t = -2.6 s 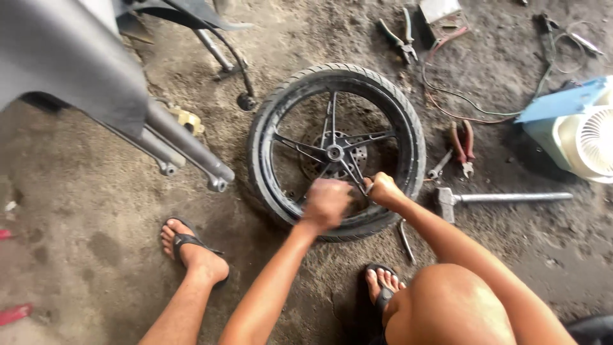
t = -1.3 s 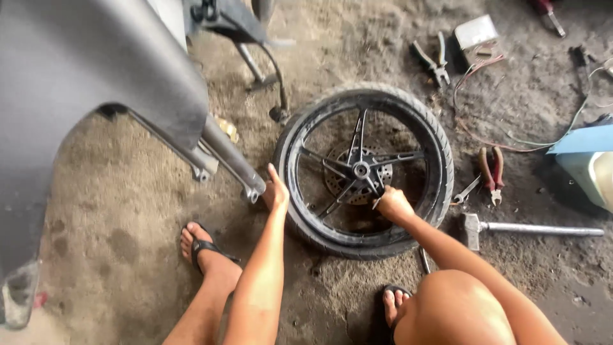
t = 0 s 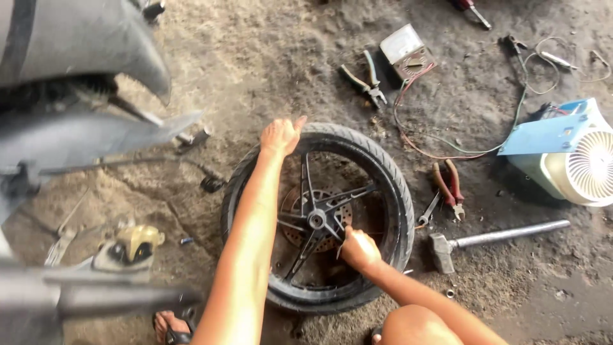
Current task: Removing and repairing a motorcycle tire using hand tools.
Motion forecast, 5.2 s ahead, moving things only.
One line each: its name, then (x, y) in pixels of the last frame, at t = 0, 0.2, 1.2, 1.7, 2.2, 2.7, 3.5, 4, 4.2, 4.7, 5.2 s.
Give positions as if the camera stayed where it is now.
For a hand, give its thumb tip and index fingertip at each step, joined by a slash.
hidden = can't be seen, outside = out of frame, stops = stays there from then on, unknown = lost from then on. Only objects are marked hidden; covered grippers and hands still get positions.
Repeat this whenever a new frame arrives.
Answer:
motorcycle wheel with tire: (316, 219) (316, 220) (319, 218) (316, 234) stops
metal tire lever: (341, 248) (340, 249) (338, 249) (361, 239) (361, 256) (359, 263) (345, 271) (349, 277) (357, 284) (361, 292) (343, 278)
metal tire lever: hidden hidden hidden hidden (407, 300) (418, 299) (423, 316) (408, 295) (406, 292) (400, 289) (404, 299)
left hand: (304, 119)/(288, 132) (307, 118)/(290, 134) (308, 118)/(293, 123) (370, 229)/(377, 226) (377, 257)/(362, 256) (376, 276)/(364, 265) (355, 285)/(347, 280) (361, 276)/(357, 283) (363, 289)/(358, 292) (366, 293)/(360, 297) (351, 287)/(344, 278)
right hand: (349, 244)/(349, 239) (349, 246)/(349, 241) (346, 246)/(345, 241) (352, 254)/(350, 238) (411, 313)/(418, 308) (407, 303)/(414, 294) (416, 305)/(410, 296) (415, 298)/(400, 277) (415, 296)/(397, 273) (408, 291)/(390, 271) (395, 289)/(384, 281)

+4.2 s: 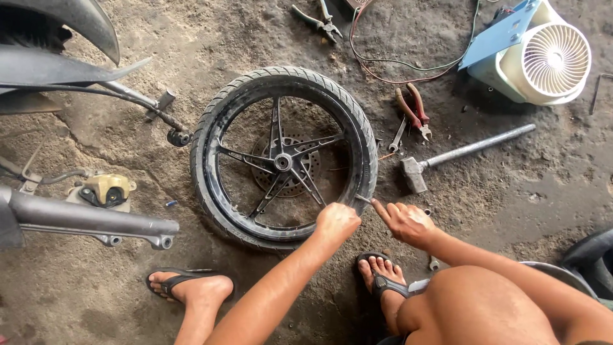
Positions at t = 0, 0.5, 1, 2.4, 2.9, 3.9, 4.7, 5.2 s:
metal tire lever: (340, 218) (345, 224) (326, 214) (322, 220) (322, 220) (322, 222) (330, 228) (329, 227)
metal tire lever: (377, 205) (373, 205) (371, 204) (376, 182) (381, 206) (378, 205) (378, 188) (386, 218)
left hand: (347, 222)/(342, 225) (349, 225)/(345, 229) (334, 221)/(328, 215) (333, 217)/(322, 214) (331, 213)/(321, 215) (330, 218)/(321, 217) (339, 224)/(330, 224) (337, 223)/(327, 219)
right hand: (393, 215)/(374, 197) (387, 214)/(368, 198) (369, 207)/(357, 201) (363, 172)/(367, 182) (396, 213)/(385, 203) (388, 211)/(371, 199) (379, 180)/(370, 179) (398, 226)/(389, 215)

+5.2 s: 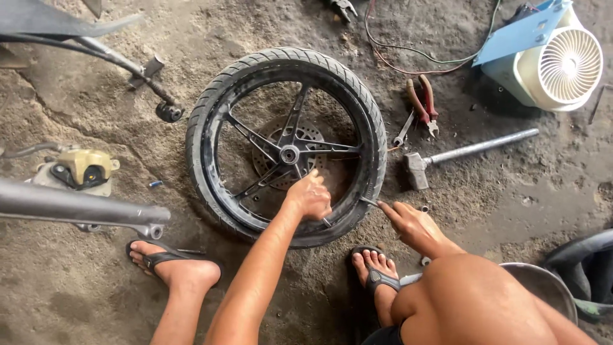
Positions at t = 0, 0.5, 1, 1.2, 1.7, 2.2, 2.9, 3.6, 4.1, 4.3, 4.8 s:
metal tire lever: (319, 211) (318, 211) (318, 211) (319, 213) (321, 209) (322, 206) (318, 205) (303, 214) (308, 227) (298, 218) (320, 183)
metal tire lever: (380, 206) (375, 203) (377, 203) (375, 212) (379, 202) (340, 184) (325, 167) (321, 152) (319, 150) (320, 150) hidden
left hand: (327, 207)/(317, 202) (326, 209)/(317, 207) (327, 210)/(317, 206) (328, 211)/(318, 206) (328, 207)/(319, 202) (328, 201)/(319, 199) (323, 197)/(313, 199) (312, 216)/(299, 215) (309, 231)/(308, 227) (308, 213)/(295, 216) (336, 160)/(328, 161)
right hand: (391, 215)/(384, 203) (388, 212)/(372, 197) (388, 212)/(371, 196) (380, 230)/(368, 207) (370, 198)/(362, 194) (326, 184)/(329, 180) (312, 156)/(310, 141) (312, 148)/(301, 125) (309, 146)/(303, 123) stops

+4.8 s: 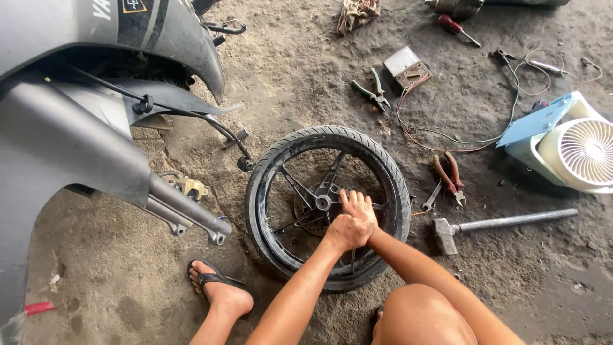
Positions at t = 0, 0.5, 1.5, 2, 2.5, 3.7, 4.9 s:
metal tire lever: (353, 244) (347, 236) (346, 241) (351, 234) (405, 253) (407, 242) (391, 241)
metal tire lever: hidden hidden (347, 208) (352, 220) stops
left hand: (368, 225)/(361, 226) (350, 211)/(350, 199) (348, 245)/(344, 243) (350, 241)/(345, 233) (371, 253)/(364, 239) (375, 277)/(363, 248) (373, 284)/(363, 252)
right hand: (348, 210)/(343, 192) (343, 222)/(340, 194) (346, 217)/(339, 192) (381, 227)/(381, 221) (402, 254)/(399, 257) (403, 242)/(404, 247) (385, 241)/(378, 239)

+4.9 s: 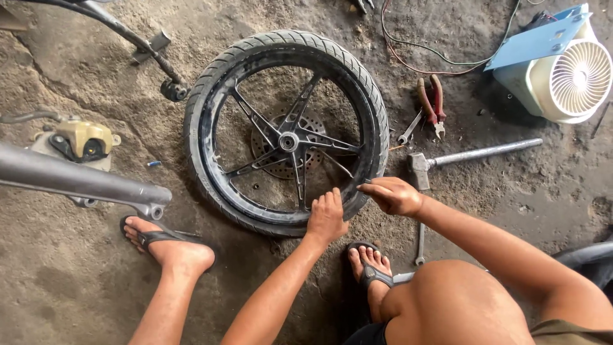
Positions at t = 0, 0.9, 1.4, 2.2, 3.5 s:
metal tire lever: (377, 189) (342, 166) (366, 156) (385, 200) (373, 199)
left hand: (343, 220)/(334, 188) (342, 223)/(333, 189) (329, 226)/(325, 192) (362, 207)/(340, 203) (351, 212)/(340, 198)
right hand: (371, 189)/(361, 186) (328, 157)/(328, 154) (383, 116)/(382, 109) (395, 205)/(387, 194) (367, 198)/(360, 190)

